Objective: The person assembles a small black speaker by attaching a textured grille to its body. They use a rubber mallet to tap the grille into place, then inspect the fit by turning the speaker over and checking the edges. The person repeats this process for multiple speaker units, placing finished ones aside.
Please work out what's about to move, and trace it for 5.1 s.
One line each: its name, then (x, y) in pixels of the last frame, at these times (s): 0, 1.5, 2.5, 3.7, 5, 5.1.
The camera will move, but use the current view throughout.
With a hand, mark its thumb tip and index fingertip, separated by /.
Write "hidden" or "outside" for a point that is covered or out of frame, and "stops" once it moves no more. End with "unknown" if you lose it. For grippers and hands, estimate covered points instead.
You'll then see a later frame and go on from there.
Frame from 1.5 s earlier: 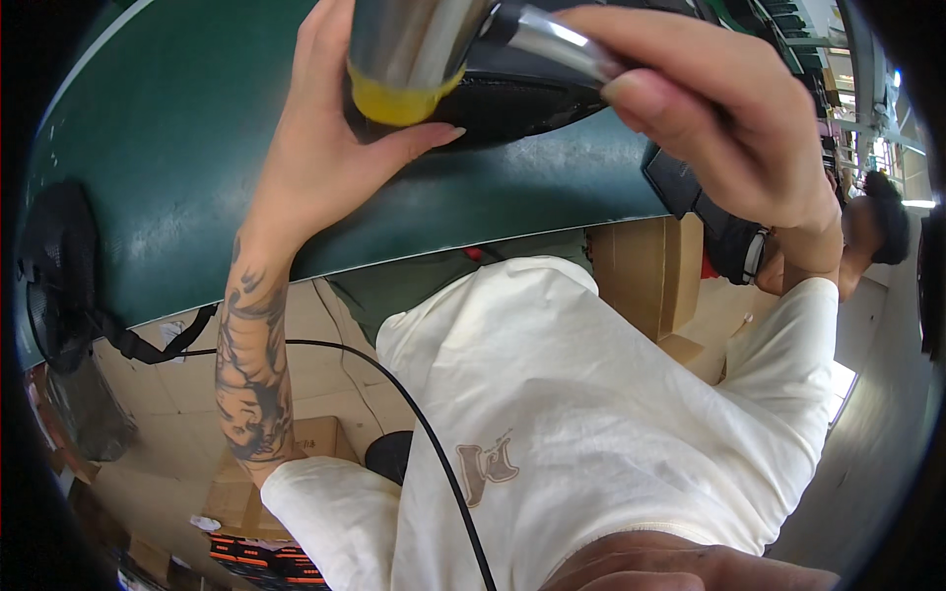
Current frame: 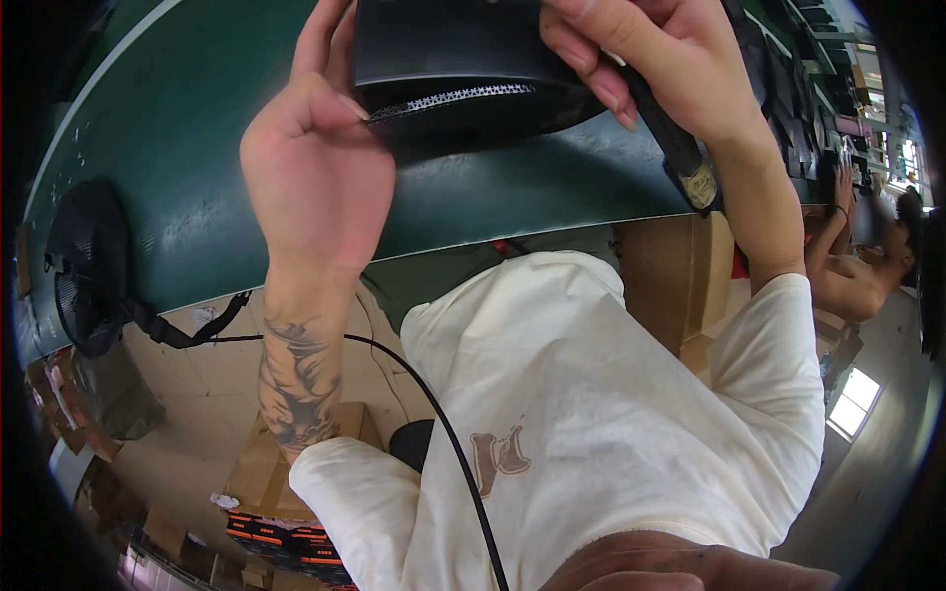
small black speaker with orange trim: (466, 71) (499, 78) (429, 35) (426, 42) (454, 36) (444, 34)
yellow and black rubber mallet: (650, 111) (442, 15) (676, 49) hidden outside outside
left hand: (328, 96)/outside (314, 89)/(355, 20) (366, 109)/outside (390, 103)/outside (371, 99)/(329, 9) (346, 93)/(314, 9)
right hand: outside (719, 82)/(676, 29) outside (451, 86)/outside (511, 55)/outside (491, 54)/outside

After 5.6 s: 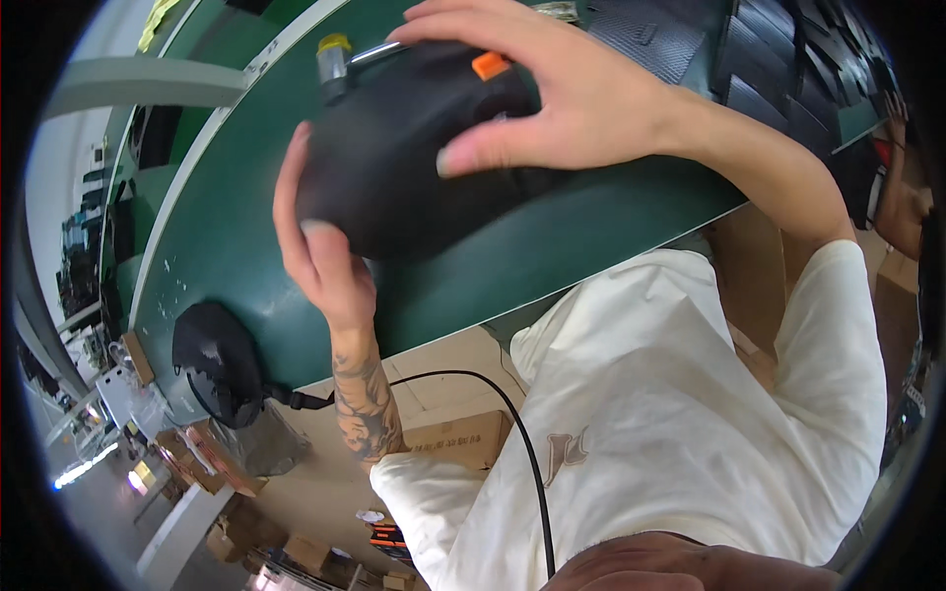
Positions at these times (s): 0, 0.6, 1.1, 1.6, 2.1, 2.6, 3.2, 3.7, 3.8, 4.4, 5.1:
small black speaker with orange trim: (414, 155) (441, 206) (435, 207) (437, 220) (441, 219) (439, 221) (424, 228) (435, 214) (437, 213) (425, 188) (357, 136)
yellow and black rubber mallet: (378, 52) (386, 48) (419, 63) (445, 126) (501, 198) (429, 240) (357, 158) (354, 137) (384, 85) (632, 171) (690, 154)
left hand: (308, 222)/(303, 144) (339, 218)/(350, 174) (335, 225)/(347, 191) (328, 223)/(341, 190) (324, 208)/(335, 171) (471, 266)/(368, 211) (471, 271)/(362, 214) (469, 266)/(368, 211) (461, 275)/(362, 217) (428, 282)/(402, 201) (320, 188)/(274, 141)
right hand: (447, 157)/(411, 45) (388, 45)/(393, 20) (449, 61)/(505, 63) (474, 120)/(493, 114) (546, 211)/(500, 172) (478, 231)/(430, 210) (370, 151)/(366, 123) (399, 124)/(367, 100) (447, 98)/(405, 70) (601, 181)/(591, 159) (607, 180)/(613, 161)

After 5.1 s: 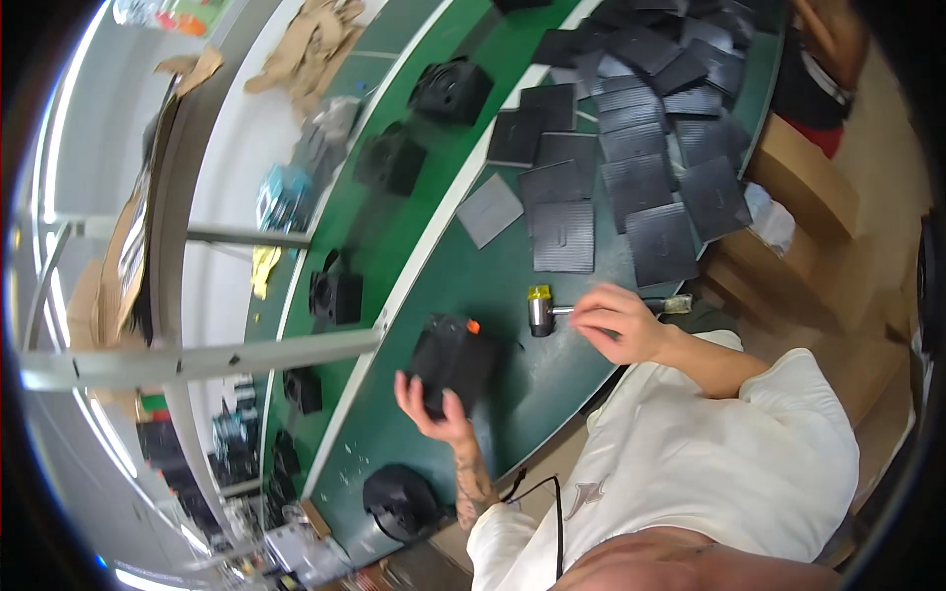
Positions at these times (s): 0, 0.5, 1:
small black speaker with orange trim: (454, 365) (370, 233) (364, 221)
left hand: (446, 392)/(415, 377) (357, 207)/(336, 211) (451, 498)/(463, 482)
right hand: (579, 334)/(572, 327) (581, 374)/(572, 373) (682, 370)/(671, 372)

